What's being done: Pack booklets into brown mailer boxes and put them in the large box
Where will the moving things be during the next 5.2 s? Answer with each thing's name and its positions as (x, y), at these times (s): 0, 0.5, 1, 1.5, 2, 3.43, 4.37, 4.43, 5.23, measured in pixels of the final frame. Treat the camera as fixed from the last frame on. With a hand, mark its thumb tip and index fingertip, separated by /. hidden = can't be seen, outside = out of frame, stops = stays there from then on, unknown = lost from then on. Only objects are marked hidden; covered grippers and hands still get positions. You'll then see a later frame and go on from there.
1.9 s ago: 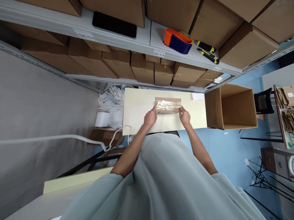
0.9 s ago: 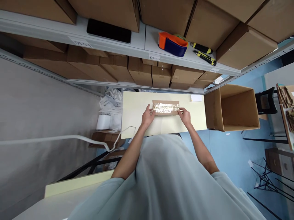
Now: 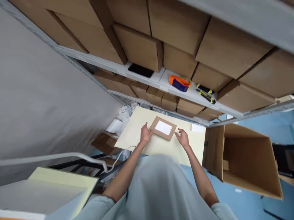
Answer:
small brown mailer box: (163, 128) (161, 126) (161, 126) (161, 126) (161, 126) (161, 126) (167, 125) (167, 125) (176, 126)
orange and blue tape dispenser: (180, 83) (179, 81) (176, 122) (173, 133) (173, 136) (181, 139) (181, 143) (181, 144) (193, 149)
left hand: (151, 128)/(149, 121) (172, 104)/(175, 97) (168, 136)/(169, 132) (163, 141)/(164, 133) (159, 138)/(162, 137) (163, 137)/(163, 136) unknown
right hand: (175, 132)/(176, 128) (179, 88)/(180, 82) (172, 134)/(173, 125) (170, 142)/(174, 135) (174, 145)/(174, 140) (181, 144)/(183, 140) (179, 148)/(182, 145) (179, 149)/(182, 146) (193, 154)/(194, 152)

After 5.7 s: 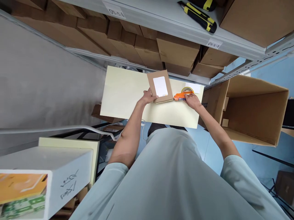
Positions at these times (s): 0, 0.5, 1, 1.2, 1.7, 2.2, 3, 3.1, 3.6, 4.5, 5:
small brown mailer box: (160, 87) (164, 98) (167, 100) (166, 99) (165, 100) (155, 95) (157, 98) (157, 98) (150, 97) (153, 103) (156, 104)
orange and blue tape dispenser: (184, 95) (169, 113) (179, 120) (195, 121) (190, 105) (170, 114) (187, 103) (182, 102) (171, 104) (185, 101) (188, 94)
left hand: (158, 97)/(153, 89) (169, 99)/(161, 88) (171, 101)/(164, 91) (172, 101)/(164, 91) (171, 102)/(166, 91) (173, 107)/(172, 99) (167, 113)/(169, 102) (164, 115)/(167, 103) (168, 97)/(167, 90) (170, 108)/(174, 102) (169, 108)/(175, 104)
right hand: (184, 101)/(186, 96) (166, 119)/(168, 115) (179, 126)/(181, 124) (193, 125)/(196, 123) (191, 108)/(190, 107) (168, 119)/(168, 118) (187, 108)/(189, 106) (183, 107)/(184, 104) (170, 110)/(170, 108) (184, 106)/(187, 102) (183, 99)/(189, 96)

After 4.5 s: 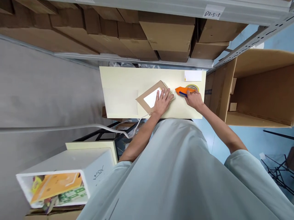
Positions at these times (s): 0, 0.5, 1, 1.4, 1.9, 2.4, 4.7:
orange and blue tape dispenser: (187, 92) (189, 84) outside outside outside stops
left hand: (171, 101)/(174, 95) (171, 102)/(176, 96) (137, 48)/(117, 2) (122, 33)/outside (154, 95)/(152, 83) (156, 108)/(144, 102) (150, 98)/(144, 93)
right hand: (186, 97)/(188, 93) (184, 90)/(190, 86) (125, 16)/(134, 7) outside (155, 57)/(160, 48) (173, 106)/(175, 103) (164, 97)/(171, 97)

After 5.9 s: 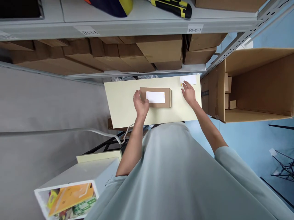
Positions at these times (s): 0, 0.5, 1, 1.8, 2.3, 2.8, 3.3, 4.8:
white shipping label: (188, 79) (188, 79) (189, 79) (199, 77) (205, 87) (209, 94) (167, 106) (145, 111)
left hand: (148, 99)/(140, 90) (165, 100)/(165, 93) (173, 98)/(174, 90) (189, 86)/(192, 79) (189, 89)/(192, 78) (208, 98)/(204, 100) (163, 109)/(164, 112) (136, 135)/(142, 130)
right hand: (183, 89)/(181, 83) (185, 88)/(181, 87) (183, 88)/(180, 88) (203, 81)/(201, 82) (207, 94)/(205, 94) (204, 99)/(203, 99) (166, 113)/(163, 111) (148, 107)/(152, 103)

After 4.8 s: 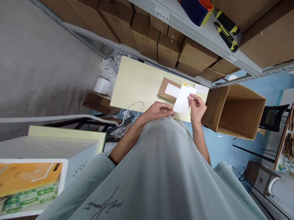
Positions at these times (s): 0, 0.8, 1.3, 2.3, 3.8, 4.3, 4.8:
white shipping label: (185, 99) (171, 105) (170, 100) (161, 97) (180, 97) (177, 95) (164, 102)
left hand: (175, 114)/(174, 113) (172, 108)/(170, 109) (171, 106)/(170, 108) (74, 42)/(70, 39) (178, 97)/(174, 99) (175, 97)/(171, 99) (166, 100)/(166, 102)
right hand: (189, 97)/(188, 95) (172, 106)/(171, 108) (171, 106)/(172, 107) (169, 104)/(170, 107) (183, 108)/(181, 109) (182, 104)/(182, 106) (166, 114)/(165, 118)

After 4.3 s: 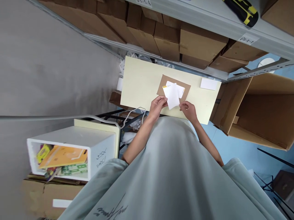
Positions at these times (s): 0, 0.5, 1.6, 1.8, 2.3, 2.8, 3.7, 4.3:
white shipping label: (171, 96) (157, 103) (171, 92) (173, 91) (174, 90) stops
left hand: (168, 98)/(165, 100) (160, 102)/(161, 103) (169, 97)/(167, 98) (170, 94)/(167, 95) (170, 94)/(164, 96) (171, 92)/(165, 94) (172, 93)/(166, 94) (171, 91)/(172, 85)
right hand: (179, 105)/(180, 107) (159, 117)/(159, 121) (181, 91)/(183, 94) (183, 89)/(185, 91) (184, 89)/(184, 91) (183, 87)/(183, 89) (184, 89)/(183, 90) (172, 91)/(175, 84)

